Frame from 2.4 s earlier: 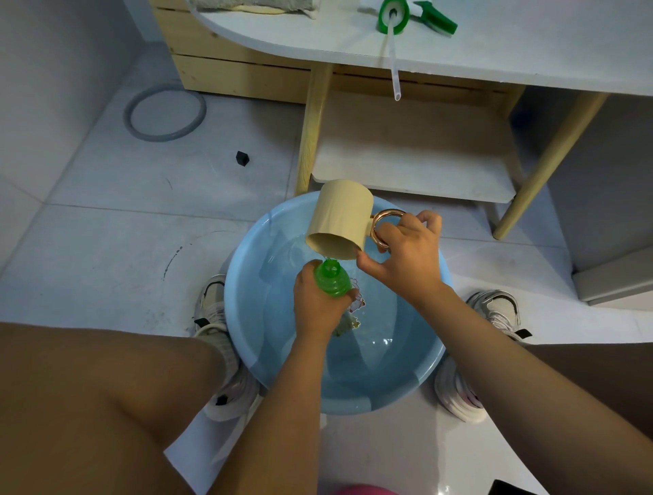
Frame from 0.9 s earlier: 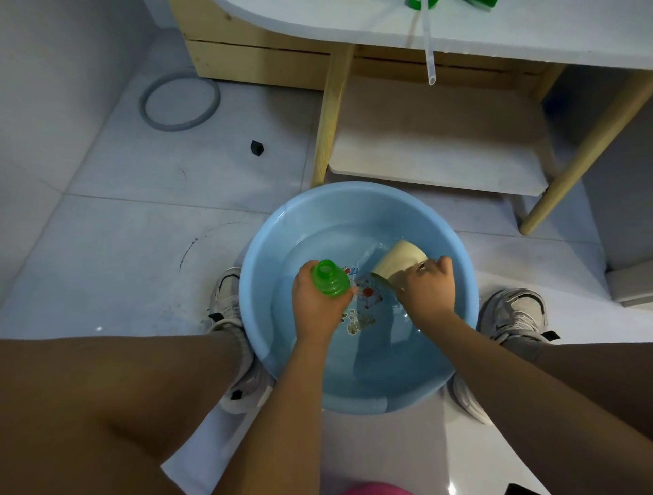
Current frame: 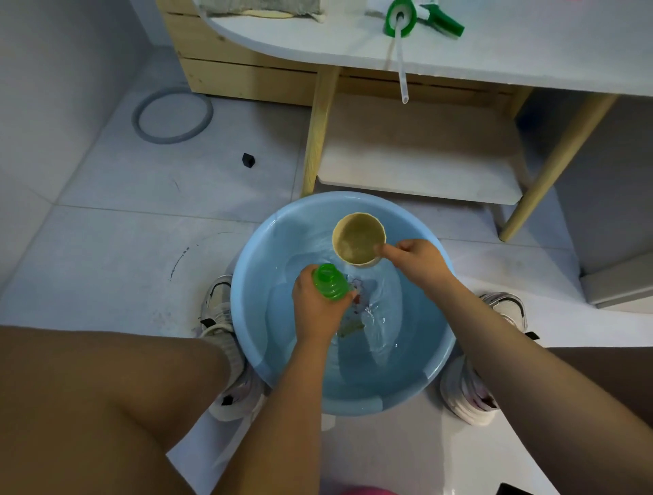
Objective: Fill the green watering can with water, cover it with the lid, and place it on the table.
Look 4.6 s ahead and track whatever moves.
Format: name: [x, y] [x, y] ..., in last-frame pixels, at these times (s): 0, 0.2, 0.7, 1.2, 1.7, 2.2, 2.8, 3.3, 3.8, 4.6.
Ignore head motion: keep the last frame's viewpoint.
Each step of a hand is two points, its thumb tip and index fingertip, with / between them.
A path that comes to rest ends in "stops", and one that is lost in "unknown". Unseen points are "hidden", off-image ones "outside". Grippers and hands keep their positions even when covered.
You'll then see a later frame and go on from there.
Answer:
green ribbed spray bottle: [332, 287] [337, 285] [338, 284] [339, 284] [339, 284] [339, 283] [333, 282] [317, 286] [328, 287] [338, 285]
cream mug with copper ring handle: [359, 240] [356, 233] [354, 222] [351, 218] [346, 217] [343, 219] [386, 244] [375, 292] [364, 240] [350, 218]
left hand: [355, 290]/[330, 273] [361, 288]/[335, 271] [364, 288]/[335, 267] [364, 290]/[334, 269] [364, 286]/[336, 267] [363, 282]/[336, 264] [357, 288]/[335, 273] [340, 291]/[318, 279] [353, 291]/[328, 275] [361, 289]/[332, 266]
right hand: [376, 246]/[403, 261] [371, 240]/[403, 256] [367, 239]/[397, 251] [368, 237]/[395, 246] [365, 240]/[393, 244] [365, 242]/[390, 243] [386, 265]/[411, 276] [380, 297]/[400, 308] [384, 245]/[412, 261] [365, 239]/[396, 247]

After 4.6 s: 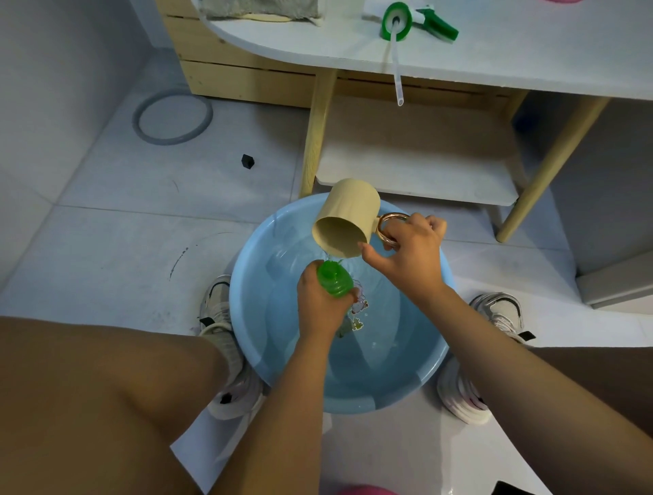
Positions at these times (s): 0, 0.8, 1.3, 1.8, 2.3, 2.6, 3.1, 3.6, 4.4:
green ribbed spray bottle: [336, 284] [335, 283] [334, 283] [327, 284] [327, 272] [324, 239] [460, 34] outside outside
cream mug with copper ring handle: [347, 217] [342, 214] [374, 247] [388, 255] [387, 263] [433, 244] outside outside outside
left hand: [358, 288]/[329, 265] [360, 286]/[330, 263] [357, 286]/[335, 269] [350, 288]/[326, 270] [351, 277]/[318, 247] [351, 252]/[319, 197] [603, 14]/outside outside outside
right hand: [362, 238]/[392, 246] [359, 238]/[388, 244] [383, 247]/[404, 268] [401, 286]/[414, 286] [399, 255]/[420, 276] [426, 215]/[473, 233] outside outside outside

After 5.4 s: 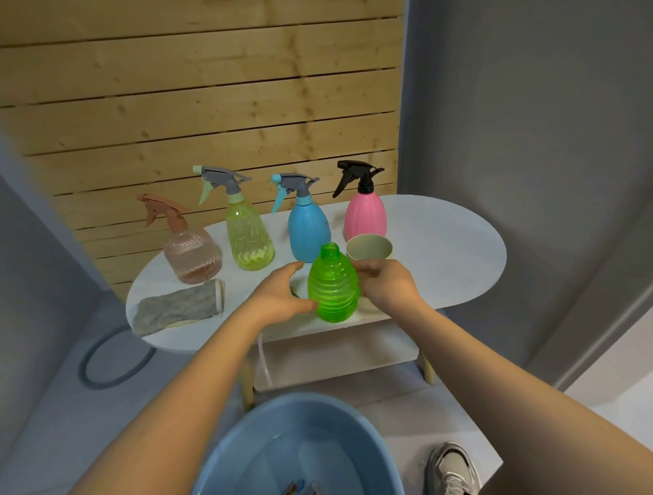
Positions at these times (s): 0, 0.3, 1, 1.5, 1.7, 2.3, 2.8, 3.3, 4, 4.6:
white and green spray head with tube: [271, 295] [271, 292] [266, 233] [331, 186] [356, 148] [371, 128] [343, 210] [333, 229] [321, 235] [319, 234]
left hand: [318, 302]/[301, 259] [280, 314]/[275, 286] [286, 255]/[257, 227] [343, 223]/[316, 165] [341, 218]/[331, 201] [321, 219]/[327, 216] [330, 249]/[321, 235] [335, 249]/[321, 237] [329, 263]/[324, 245] [336, 274]/[323, 246]
right hand: [352, 279]/[343, 266] [345, 282]/[347, 260] [315, 247]/[316, 241] [331, 187]/[328, 185] [359, 149]/[356, 158] [380, 129]/[373, 133] [344, 211]/[345, 207] [332, 223]/[336, 230] [325, 252]/[333, 243] [320, 255]/[331, 241]

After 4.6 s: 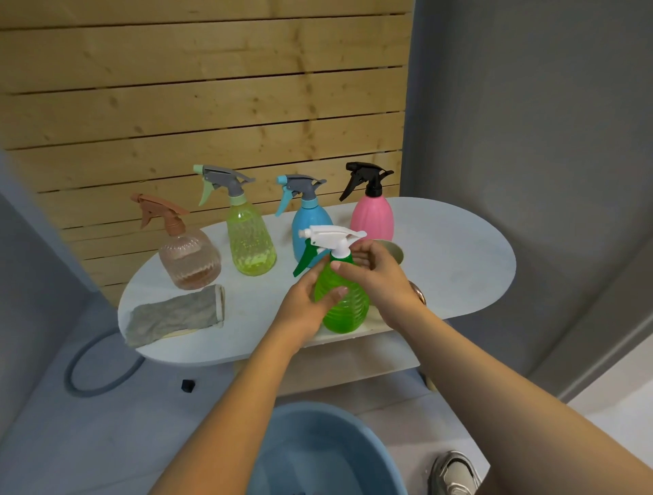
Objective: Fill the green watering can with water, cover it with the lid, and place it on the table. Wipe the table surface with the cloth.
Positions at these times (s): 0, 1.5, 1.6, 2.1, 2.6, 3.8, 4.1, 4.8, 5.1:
green ribbed spray bottle: [342, 297] [345, 279] [354, 258] [444, 206] [433, 219] stops
white and green spray head with tube: [333, 241] [333, 215] [348, 184] [440, 149] [428, 175] [433, 171] stops
grey cloth: [175, 315] [175, 315] [175, 315] [175, 315] [175, 315] [175, 315] [181, 313] [220, 306] [267, 322]
left hand: [347, 283]/[332, 252] [368, 294]/[341, 249] [377, 268]/[349, 221] [469, 215]/[447, 184] [446, 217]/[422, 201] [246, 311]/[239, 298] [221, 307]/[187, 285] [254, 299]/[235, 280] [300, 328]/[290, 299]
right hand: [331, 262]/[343, 247] [333, 238]/[336, 227] [348, 216]/[349, 208] [433, 182]/[435, 169] [429, 199]/[431, 186] [290, 302]/[285, 293] [266, 319]/[264, 306] [306, 313]/[298, 304] [351, 294]/[351, 280]

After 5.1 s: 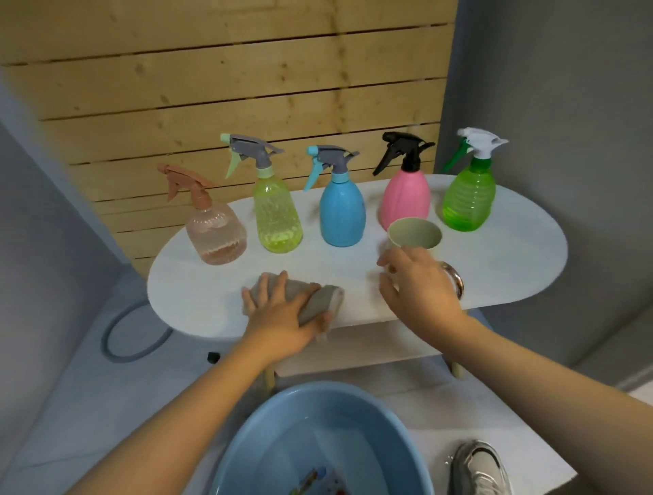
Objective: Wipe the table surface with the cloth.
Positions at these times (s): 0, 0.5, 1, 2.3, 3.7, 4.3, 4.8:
cream mug with copper ring handle: [412, 246] [412, 251] [483, 225] [536, 223] [464, 233] [497, 221] [449, 244]
grey cloth: [294, 301] [336, 296] [398, 264] [430, 266] [399, 290] [421, 259] [354, 283]
left hand: [328, 309]/[319, 279] [369, 306]/[357, 275] [442, 266]/[419, 240] [470, 273]/[454, 251] [433, 304]/[420, 273] [466, 264]/[443, 242] [393, 285]/[373, 265]
right hand: [386, 276]/[386, 261] [437, 251]/[444, 271] [517, 225]/[524, 240] [571, 227]/[575, 248] [495, 233]/[504, 248] [526, 227]/[532, 242] [487, 245]/[493, 265]

